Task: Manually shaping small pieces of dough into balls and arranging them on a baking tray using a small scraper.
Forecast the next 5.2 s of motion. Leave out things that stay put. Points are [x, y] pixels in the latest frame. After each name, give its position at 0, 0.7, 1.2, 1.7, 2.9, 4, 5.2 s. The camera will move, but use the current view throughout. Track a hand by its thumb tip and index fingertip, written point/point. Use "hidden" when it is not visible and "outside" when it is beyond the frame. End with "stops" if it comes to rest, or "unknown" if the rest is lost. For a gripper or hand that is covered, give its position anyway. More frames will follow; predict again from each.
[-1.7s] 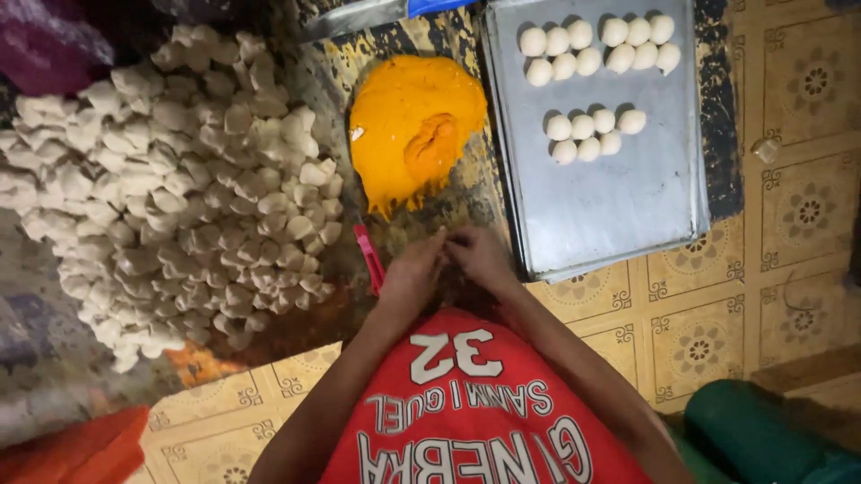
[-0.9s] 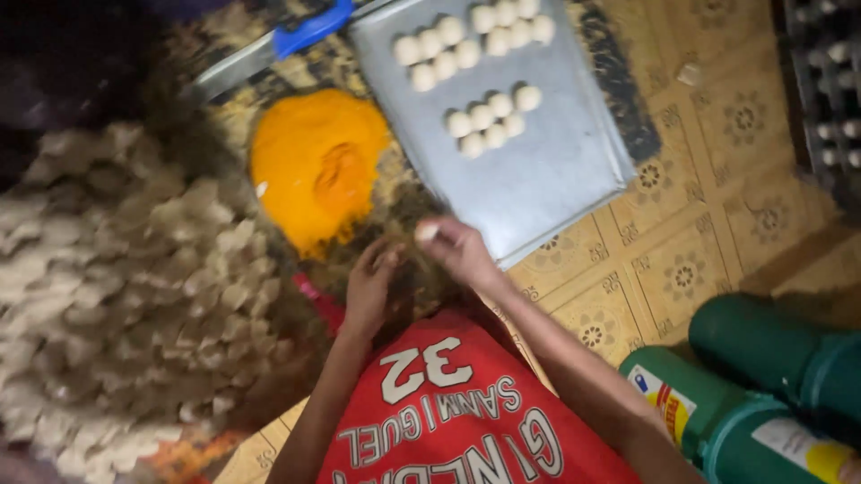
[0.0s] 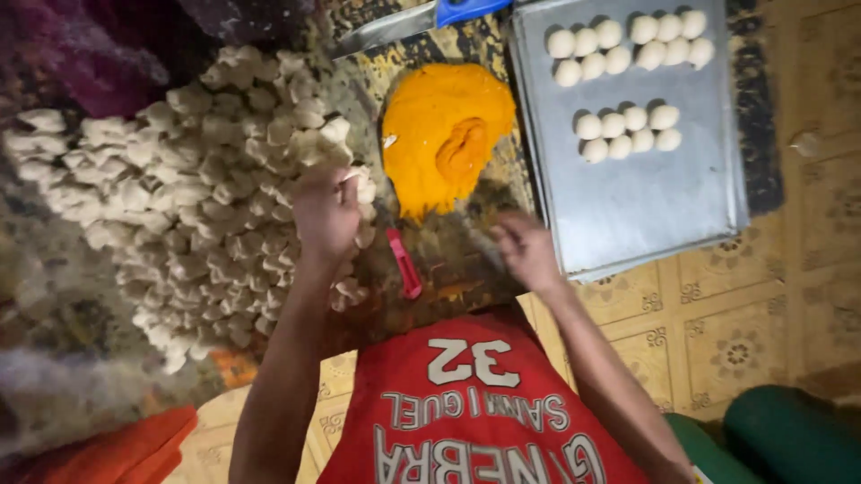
white dough piece: [351, 176] [442, 262] [450, 240] [449, 246] [464, 244] [684, 119] [684, 119]
white dough piece: hidden hidden hidden hidden hidden [369, 169] [408, 263]
left hand: [356, 177]/[351, 174] [448, 271]/[440, 259] [456, 245]/[451, 238] [451, 261]/[448, 246] [465, 242]/[458, 216] [369, 172]/[363, 167] [419, 258]/[427, 255]
right hand: [485, 229]/[489, 225] [462, 199]/[469, 204] [474, 254]/[459, 234] [451, 267]/[444, 249] [481, 235]/[481, 224] [566, 183]/[560, 171] [440, 258]/[431, 242]

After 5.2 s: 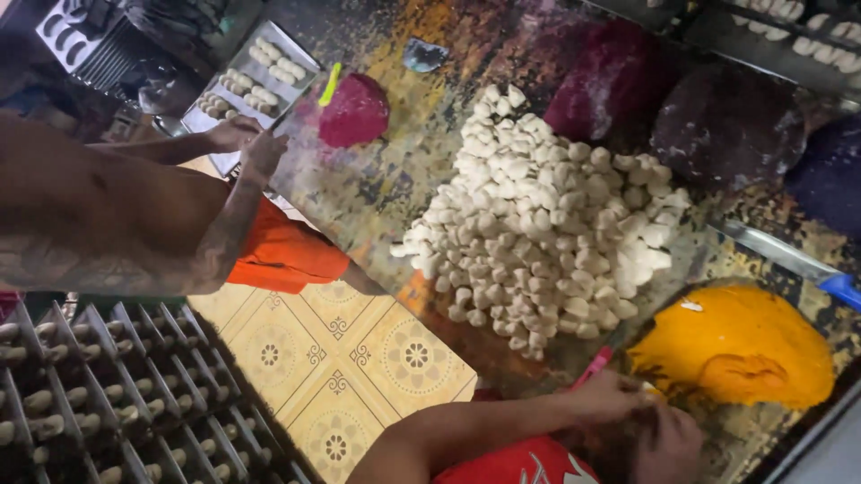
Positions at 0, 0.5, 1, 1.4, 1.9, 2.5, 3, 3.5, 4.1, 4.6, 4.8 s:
white dough piece: [648, 391] [630, 414] [647, 421] [650, 429] [657, 434] outside outside outside stops
white dough piece: hidden hidden hidden hidden hidden hidden hidden [630, 344] [631, 404] [662, 409] [660, 420]
left hand: [653, 398]/[647, 401] [614, 413]/[629, 411] [638, 432]/[657, 426] [649, 435]/[659, 425] [654, 439]/[681, 411] outside/[745, 475] [690, 427]/[691, 423] [645, 354]/[636, 340] [646, 418]/[642, 405] [671, 412]/[666, 406] [672, 440]/[679, 420]
right hand: [648, 414]/[657, 397] [623, 415]/[634, 414] [662, 446]/[659, 427] [660, 421]/[672, 441] [664, 437]/[669, 433] outside outside [711, 440]/[715, 435] [687, 417]/[685, 419] [683, 447]/[672, 432] [670, 431]/[676, 417]

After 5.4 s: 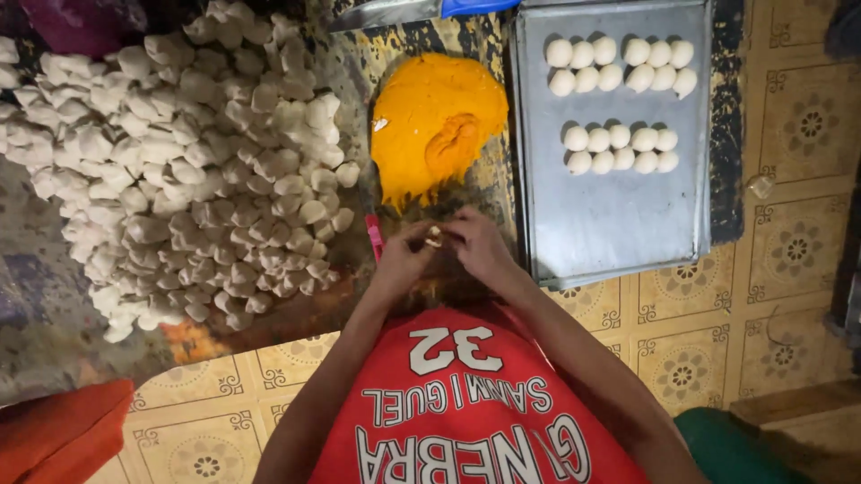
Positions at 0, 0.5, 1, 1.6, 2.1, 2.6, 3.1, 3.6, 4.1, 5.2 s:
white dough piece: [433, 237] [449, 252] [442, 250] [687, 150] [687, 140] stops
white dough piece: hidden hidden hidden hidden [349, 146] [397, 256] [396, 244] [390, 265] [392, 261] [449, 243]
left hand: [438, 248]/[439, 227] [456, 247]/[457, 233] [440, 247]/[437, 215] [497, 216]/[498, 206] [367, 166]/[361, 166] [410, 273]/[405, 259] [410, 239]/[412, 235] [404, 270]/[415, 250] [394, 266]/[407, 246] [438, 240]/[436, 211]
right hand: [450, 240]/[440, 230] [451, 242]/[449, 236] [451, 233]/[453, 224] [716, 137]/[702, 146] [599, 184]/[593, 181] [442, 175]/[446, 161] [439, 236]/[437, 231] [406, 263]/[412, 245] [422, 254]/[416, 246] [462, 237]/[466, 223]

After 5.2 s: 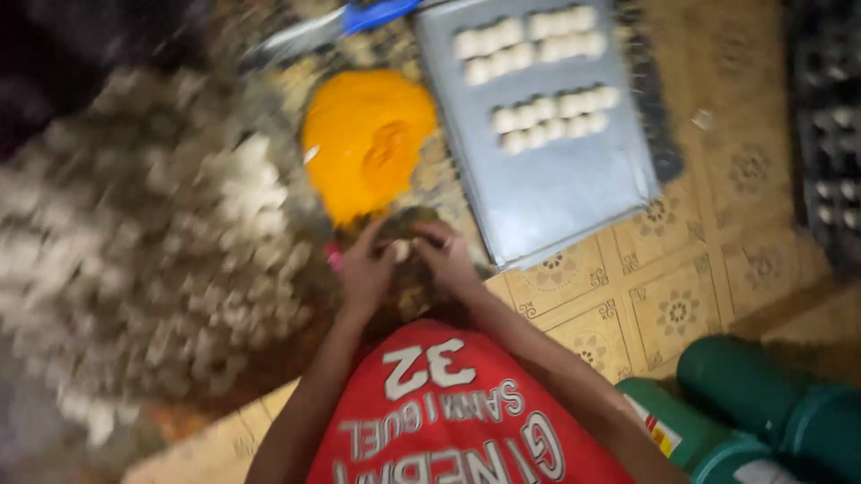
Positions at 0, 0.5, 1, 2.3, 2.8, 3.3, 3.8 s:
white dough piece: [400, 250] [595, 141] [614, 111] [610, 123] stops
white dough piece: hidden hidden hidden [345, 305] [360, 253] [354, 284] [355, 271]
left hand: [393, 249]/[383, 222] [478, 220]/[470, 202] [461, 211]/[455, 203] [343, 306]/[339, 300] [354, 259]/[348, 253] [322, 310]/[331, 293] [325, 289]/[332, 275]
right hand: [415, 241]/[415, 226] [603, 143]/[608, 138] [618, 103]/[618, 102] [361, 222]/[369, 221] [370, 291]/[355, 269] [334, 319]/[333, 294] [351, 305]/[339, 279]

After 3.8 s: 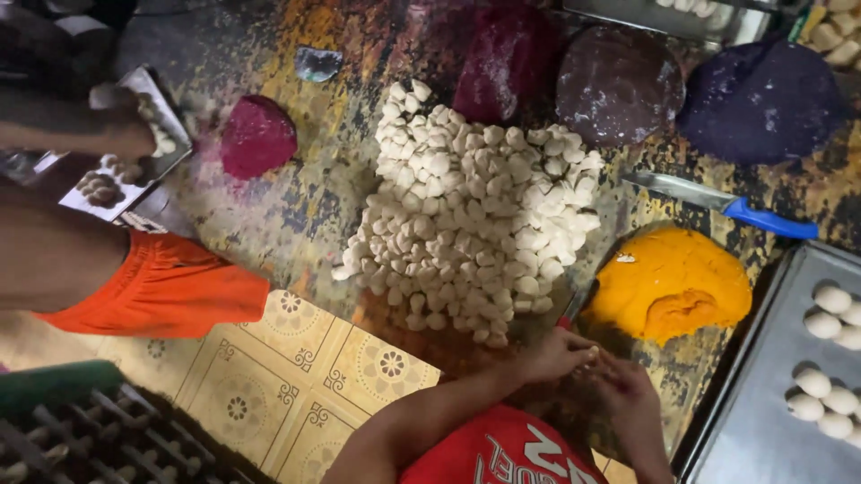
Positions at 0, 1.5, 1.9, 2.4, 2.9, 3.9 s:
white dough piece: [591, 358] [642, 421] [763, 453] [757, 461] stops
white dough piece: hidden hidden hidden [564, 321] [551, 364] [562, 378]
left hand: [597, 354]/[600, 349] [662, 419]/[664, 399] [636, 412]/[644, 405] [573, 329]/[569, 319] [558, 369]/[559, 362] [553, 367]/[561, 374]
right hand: [592, 381]/[598, 355] [682, 435]/[696, 423] [787, 452]/[796, 451] [615, 365]/[617, 357] [596, 330]/[599, 329] [566, 398]/[570, 379]

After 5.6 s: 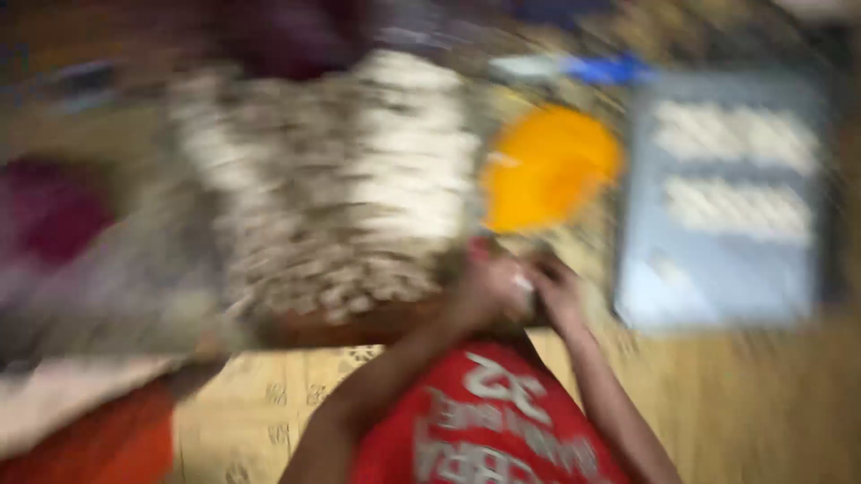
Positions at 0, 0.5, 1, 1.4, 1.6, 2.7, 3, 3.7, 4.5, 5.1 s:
white dough piece: [522, 281] [651, 305] [675, 294] stops
white dough piece: hidden hidden hidden [453, 245] [466, 275] [513, 274] [522, 268] [546, 289] [594, 293] [723, 273]
left hand: [527, 297]/[539, 264] [628, 311]/[633, 291] [486, 263]/[482, 255] [452, 254]/[445, 241] [469, 290]/[462, 277] [514, 283]/[505, 267] [524, 276]/[519, 263] [541, 285]/[551, 280] [568, 289]/[566, 271] [488, 265]/[492, 252]
right hand: [523, 268]/[525, 261] [680, 302]/[680, 298] [657, 295]/[667, 290] [522, 255]/[522, 241] [503, 237]/[506, 224] [510, 283]/[514, 264] [516, 287]/[518, 270] [541, 289]/[540, 281] [582, 298]/[591, 278] [727, 277]/[740, 263]

